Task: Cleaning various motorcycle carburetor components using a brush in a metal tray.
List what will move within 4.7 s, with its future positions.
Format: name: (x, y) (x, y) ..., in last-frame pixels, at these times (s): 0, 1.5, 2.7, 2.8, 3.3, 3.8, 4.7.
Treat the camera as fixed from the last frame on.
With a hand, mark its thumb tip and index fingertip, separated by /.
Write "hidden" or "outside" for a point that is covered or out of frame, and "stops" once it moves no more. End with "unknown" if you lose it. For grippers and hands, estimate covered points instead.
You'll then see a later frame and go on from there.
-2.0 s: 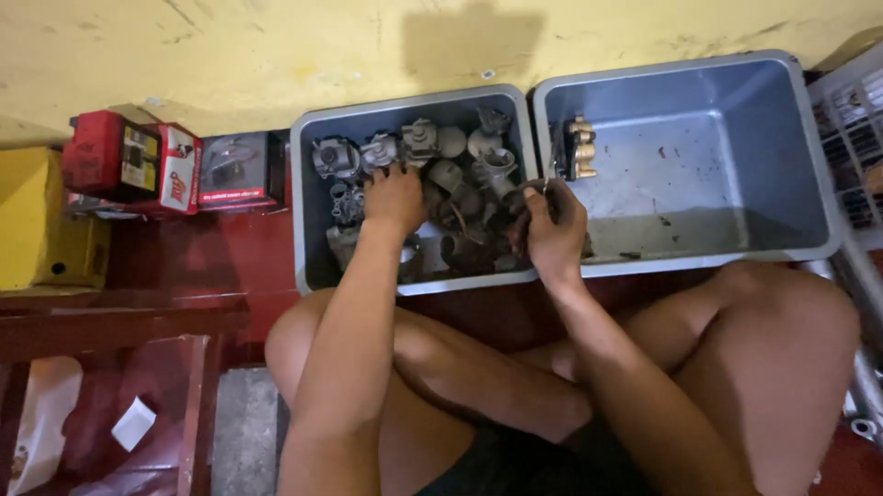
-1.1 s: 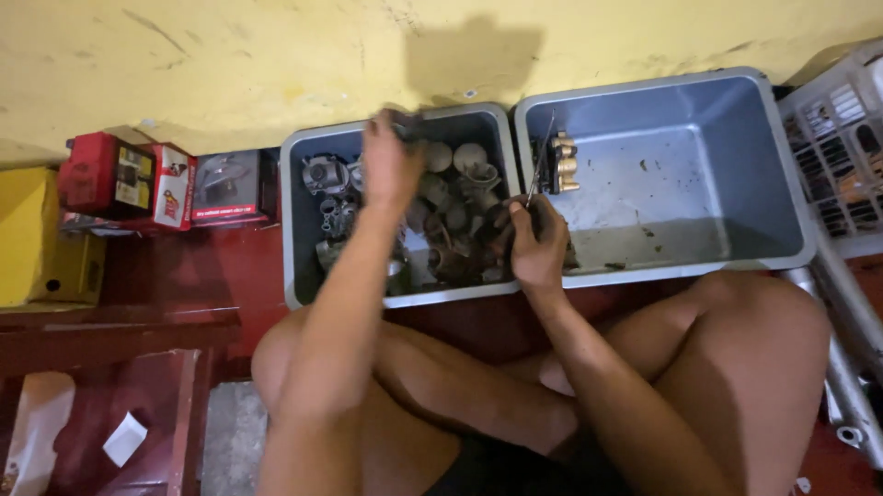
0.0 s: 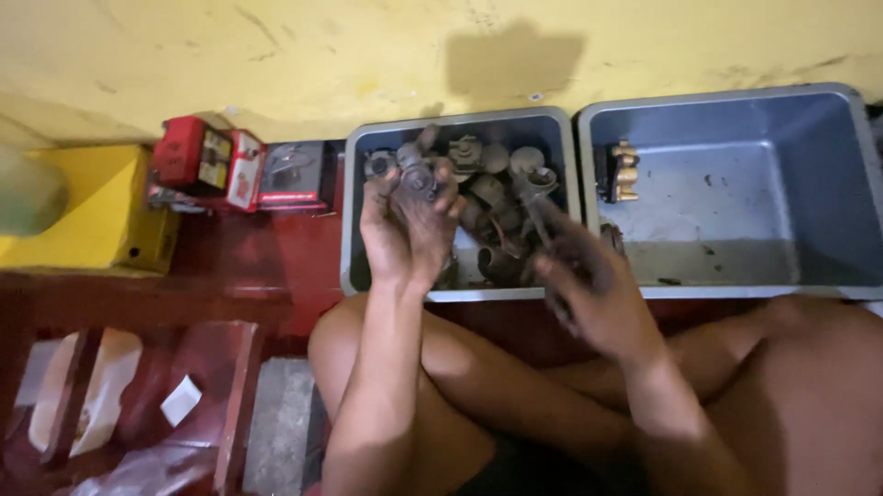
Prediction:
black-handled screwdriver: (559, 248) (510, 313) (518, 292) (519, 293) (520, 289) (567, 256) (532, 247)
small grimy carburetor: (419, 179) (375, 201) (406, 192) (409, 192) (415, 191) (423, 182) (521, 234)
left hand: (387, 167)/(414, 169) (382, 175)/(402, 196) (417, 170)/(434, 195) (416, 171)/(434, 197) (419, 170)/(438, 195) (390, 154)/(423, 164) (535, 191)/(542, 199)
right hand: (541, 263)/(543, 211) (505, 341)/(486, 286) (516, 304)/(487, 290) (517, 302)/(493, 284) (526, 302)/(504, 278) (565, 269)/(547, 253) (533, 256)/(523, 229)

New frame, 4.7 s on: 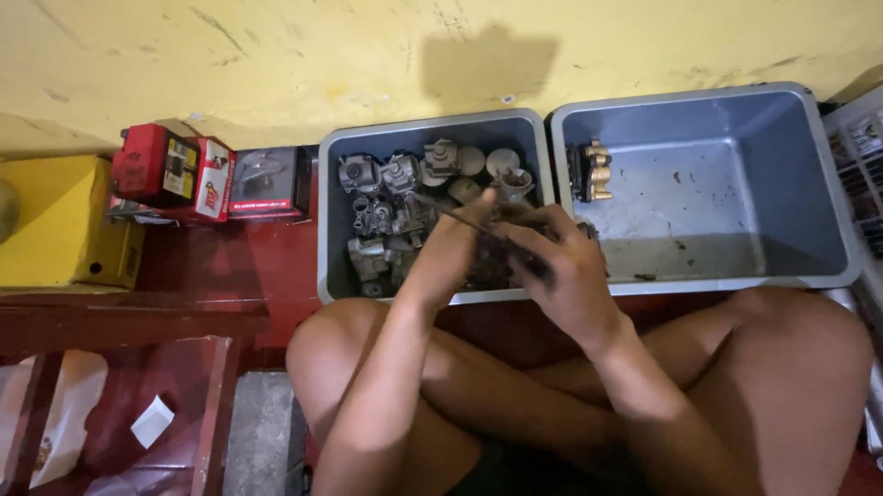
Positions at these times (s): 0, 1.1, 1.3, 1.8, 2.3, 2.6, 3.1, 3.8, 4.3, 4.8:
black-handled screwdriver: (508, 247) (506, 304) (509, 307) (521, 305) (514, 313) (512, 302) (520, 297) (522, 293) (547, 261) (544, 266)
small grimy carburetor: (494, 234) (380, 194) (378, 198) (399, 214) (406, 216) (419, 211) (433, 209) (442, 213) (427, 207) (428, 214)
left hand: (508, 192)/(515, 199) (350, 171)/(395, 193) (347, 177)/(406, 192) (386, 192)/(394, 220) (411, 192)/(417, 215) (424, 181)/(428, 205) (442, 179)/(453, 194) (443, 183)/(453, 206) (412, 170)/(429, 173) (472, 203)/(467, 194)
right hand: (510, 256)/(498, 229) (501, 328)/(480, 280) (504, 332)/(479, 281) (526, 332)/(497, 291) (523, 325)/(485, 280) (513, 310)/(478, 294) (520, 304)/(494, 286) (530, 300)/(506, 285) (549, 268)/(524, 241) (542, 269)/(530, 244)

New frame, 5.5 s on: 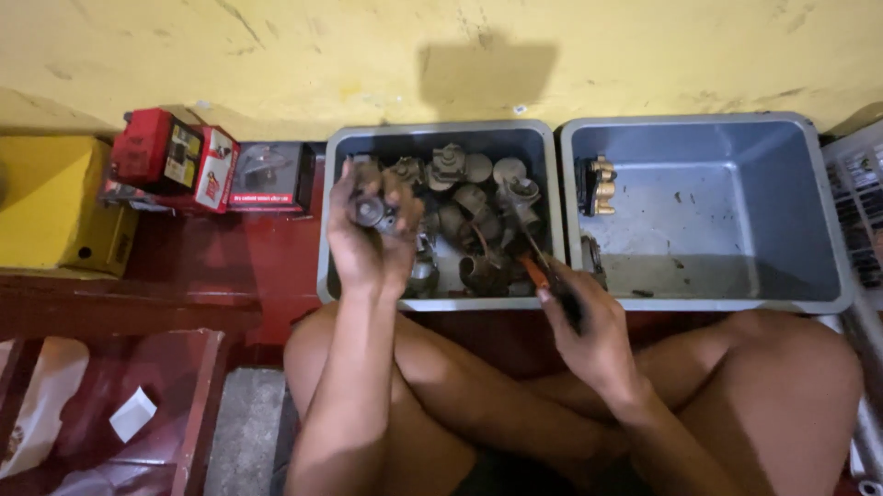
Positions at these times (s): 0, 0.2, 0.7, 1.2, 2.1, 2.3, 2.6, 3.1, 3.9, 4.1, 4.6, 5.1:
black-handled screwdriver: (549, 273) (541, 291) (539, 284) (538, 218) (558, 216) stops
small grimy carburetor: (373, 207) (388, 214) (390, 200) (388, 187) (400, 200) (411, 213) (464, 210) hidden hidden hidden hidden hidden
carburetor with orange hose: (487, 270) (487, 270) (487, 270) (487, 270) (491, 261) (506, 242) (517, 236) (510, 233) (411, 207) (412, 166) (408, 165) (447, 199)
orange-handled paintbrush: (534, 271) (534, 271) (534, 271) (534, 271) (534, 271) (534, 271) (534, 271) (534, 271) (534, 271) (534, 271) (528, 259) (589, 236)
left hand: (344, 164)/(364, 194) (360, 169)/(389, 207) (356, 156)/(386, 186) (387, 170)/(372, 181) (378, 171)/(397, 171) (392, 191)/(420, 190) (485, 214)/(451, 196) (486, 240)/(472, 230) (390, 178)/(394, 187) (383, 172)/(396, 154) (366, 159)/(411, 144) (415, 178)/(434, 159)
right hand: (543, 294)/(547, 265) (536, 302)/(536, 268) (528, 299)/(528, 274) (531, 236)/(539, 197) (498, 253)/(503, 255) (533, 238)/(526, 249) (562, 224)/(554, 220) (544, 234)/(538, 237) (601, 275)/(605, 243) (605, 225)/(611, 216) (535, 273)/(541, 270) (632, 216)/(651, 208)

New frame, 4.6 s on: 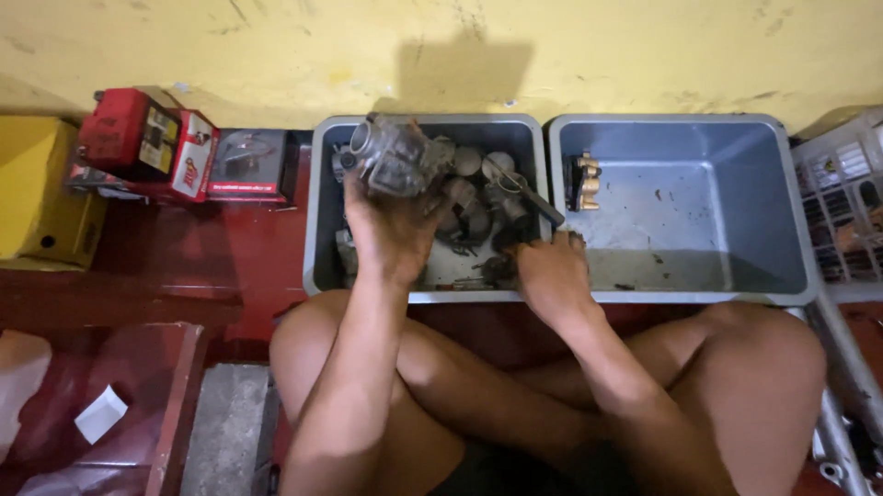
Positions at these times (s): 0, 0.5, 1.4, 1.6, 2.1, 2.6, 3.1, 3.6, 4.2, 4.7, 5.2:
carburetor with orange hose: (397, 157) (439, 192) (490, 205) (497, 215) (516, 233) (506, 211) (515, 236) (492, 230) (506, 226) (482, 213) (495, 222)
orange-handled paintbrush: (516, 254) (581, 228) (574, 272) (607, 252) (629, 264) (652, 279) (596, 271) (648, 280) (602, 278) (594, 268) (538, 294)
left hand: (355, 150)/(400, 136) (406, 170)/(425, 151) (498, 225)/(487, 177) (498, 229)/(493, 181) (522, 252)/(528, 208) (480, 195)/(493, 169) (486, 176)/(495, 191) (477, 204)/(469, 185) (527, 222)/(500, 198) (488, 202)/(472, 186) (488, 190)/(468, 185)
right hand: (521, 267)/(527, 265) (619, 210)/(637, 202) (553, 292)/(560, 268) (584, 254)/(591, 251) (609, 267)/(612, 269) (603, 262)/(617, 270) (548, 261)/(552, 225) (622, 247)/(627, 236) (546, 251)/(545, 248) (553, 258)/(559, 260) (517, 283)/(521, 264)

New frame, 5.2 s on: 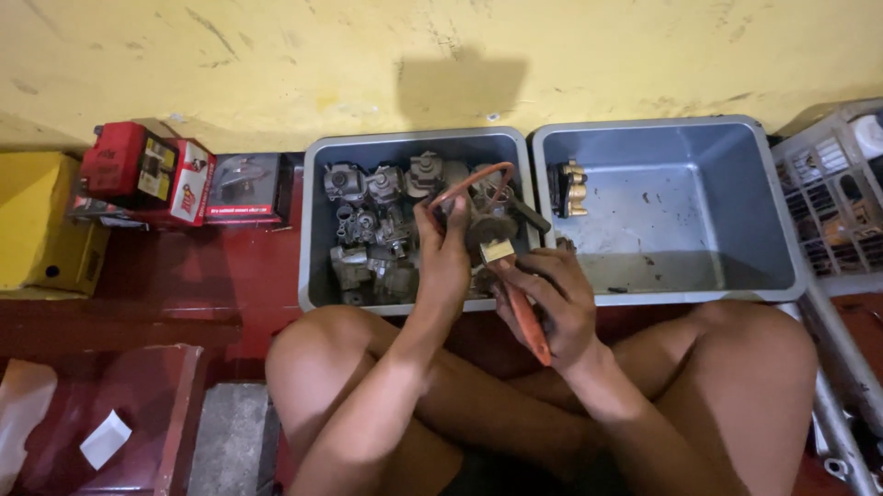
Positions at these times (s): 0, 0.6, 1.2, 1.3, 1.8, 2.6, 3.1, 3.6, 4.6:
carburetor with orange hose: (476, 227) (500, 230) (485, 228) (490, 226) (479, 222) (497, 229) (497, 222) (477, 219) (496, 234)
orange-handled paintbrush: (515, 293) (572, 274) (574, 264) (575, 264) (532, 285) (527, 289) (524, 293) (504, 295) (567, 239)
left hand: (467, 197)/(450, 194) (519, 242)/(493, 204) (489, 221)/(455, 197) (492, 211)/(443, 190) (483, 181)/(439, 182) (496, 188)/(457, 196) (487, 198)/(464, 202) (462, 193)/(441, 196) (495, 201)/(451, 199)
right hand: (498, 285)/(501, 267) (543, 279)/(545, 276) (543, 260)/(544, 256) (533, 254)/(538, 249) (513, 264)/(513, 245) (499, 272)/(505, 256) (516, 334)/(491, 273) (480, 294)/(477, 273) (541, 236)/(551, 235)

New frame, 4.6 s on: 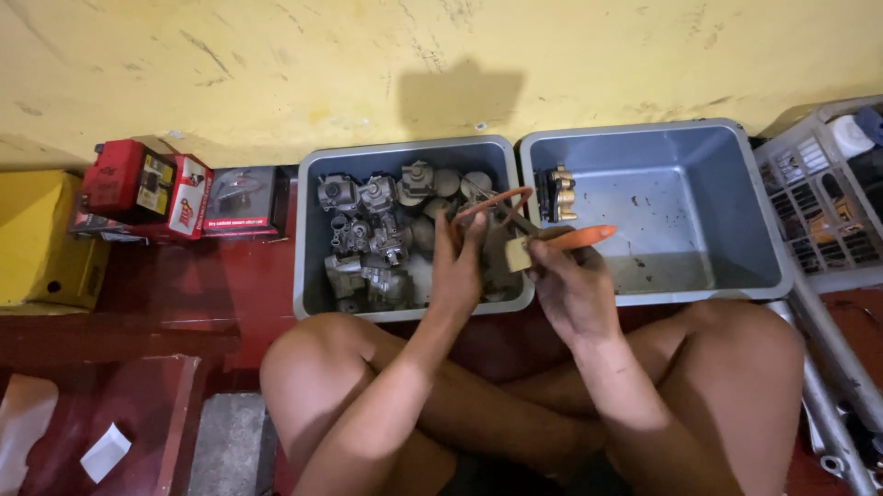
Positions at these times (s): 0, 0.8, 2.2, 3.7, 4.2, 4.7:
orange-handled paintbrush: (555, 244) (526, 296) (546, 239) (552, 291) (526, 301) (568, 265)
left hand: (485, 208)/(443, 208) (479, 203)/(437, 203) (490, 224)/(475, 217) (476, 204)/(468, 201) (474, 203)/(431, 199) (502, 241)/(479, 207)
right hand: (530, 241)/(539, 240) (498, 275)/(505, 271) (526, 252)/(525, 247) (517, 261)/(524, 261) (488, 285)/(489, 277) (520, 278)/(528, 273)

